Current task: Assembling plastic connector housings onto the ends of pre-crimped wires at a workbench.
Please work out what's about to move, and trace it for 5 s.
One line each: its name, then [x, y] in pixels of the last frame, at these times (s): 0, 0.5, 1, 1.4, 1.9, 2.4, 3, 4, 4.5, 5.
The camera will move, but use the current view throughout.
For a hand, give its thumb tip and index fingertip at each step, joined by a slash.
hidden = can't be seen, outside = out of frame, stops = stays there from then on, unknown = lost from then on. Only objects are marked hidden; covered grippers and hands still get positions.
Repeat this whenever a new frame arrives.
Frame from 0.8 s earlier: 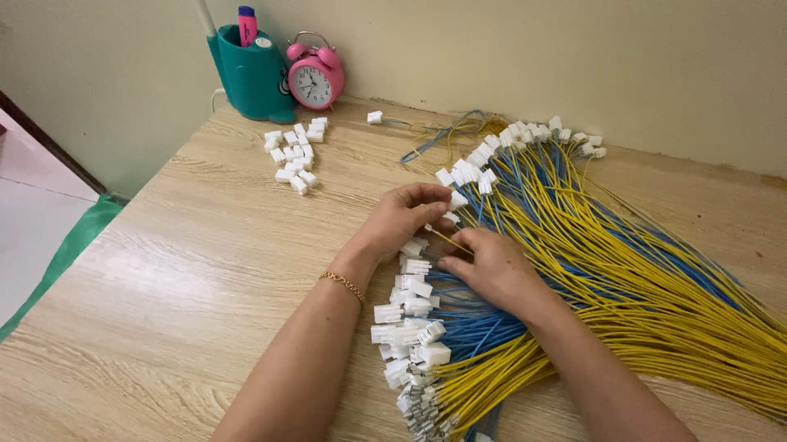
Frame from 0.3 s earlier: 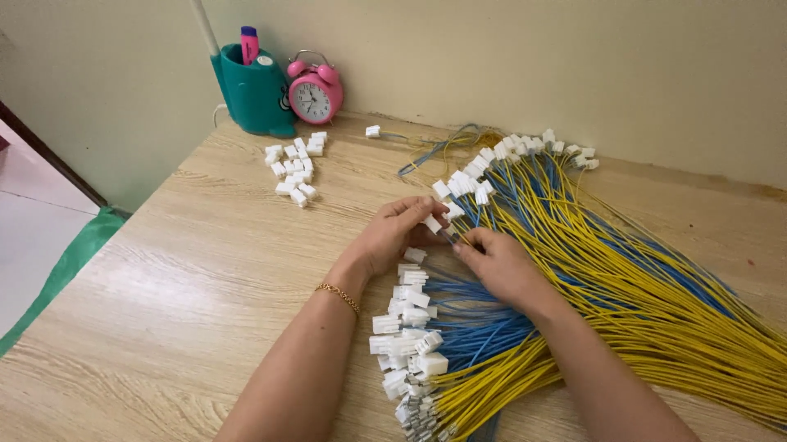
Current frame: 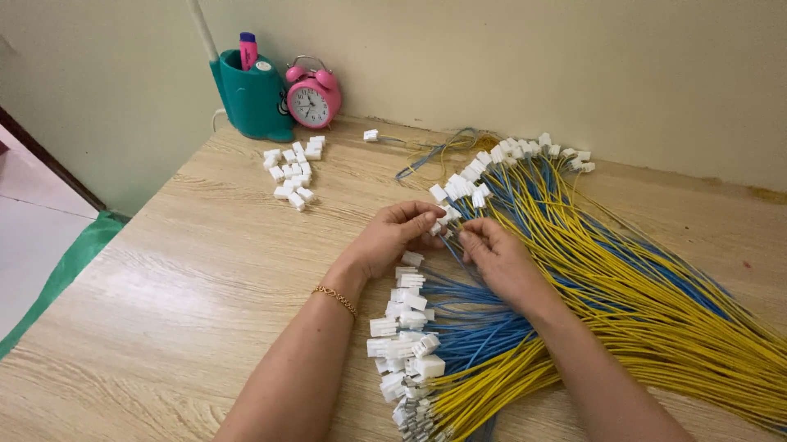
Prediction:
left hand: [433, 217]/[441, 213] [433, 206]/[442, 213] [432, 207]/[441, 215] [434, 207]/[441, 215] [434, 206]/[442, 216] [435, 206]/[441, 217] [441, 205]/[439, 216] [450, 219]/[448, 224] [444, 210]/[444, 212] [424, 201]/[439, 204]
right hand: [463, 234]/[457, 238] [463, 247]/[462, 255] [460, 250]/[460, 253] [464, 251]/[465, 255] [466, 246]/[470, 250] [466, 244]/[470, 250] [468, 237]/[464, 242] [456, 239]/[455, 241] [446, 257]/[436, 253] [438, 281]/[447, 275]

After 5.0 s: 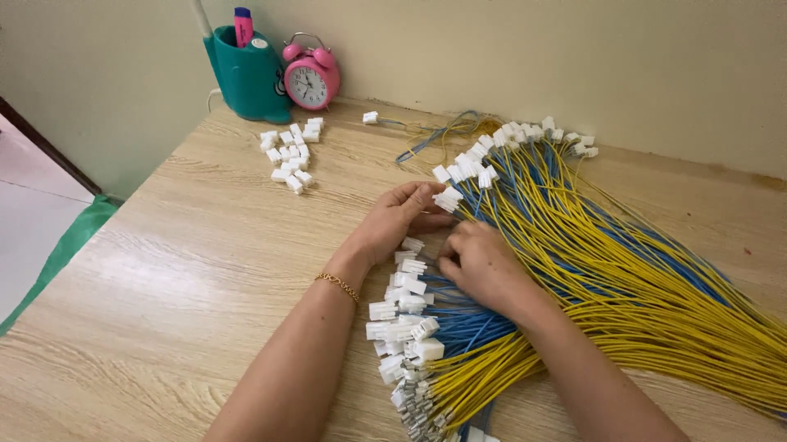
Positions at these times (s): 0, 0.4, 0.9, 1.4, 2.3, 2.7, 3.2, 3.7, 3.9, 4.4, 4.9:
white connector housing with blue wire: [412, 244] [441, 213] [440, 217] [439, 211] [439, 210] [439, 210] [438, 211] [439, 212] [445, 219] [455, 215] [450, 211]
yellow crimped wire: hidden hidden hidden [461, 256] [462, 222] [458, 218] [457, 217] [454, 218] [453, 222] [463, 219] [469, 229]
left hand: [425, 183]/[440, 187] [438, 198]/[439, 197] [440, 204]/[443, 197] [435, 207]/[439, 198] [428, 208]/[435, 200] [428, 209]/[434, 201] [430, 210]/[436, 201] [428, 211]/[434, 202] [437, 216]/[442, 206] [446, 211]/[454, 202] [445, 207]/[451, 195]
right hand: [439, 264]/[447, 259] [454, 239]/[461, 242] [472, 357]/[471, 346] [479, 276]/[466, 276] [473, 223]/[472, 230] [472, 220]/[468, 228] [471, 220]/[467, 229] [466, 227]/[463, 234] [464, 223]/[463, 233] [470, 224]/[469, 218] [487, 335]/[485, 326]

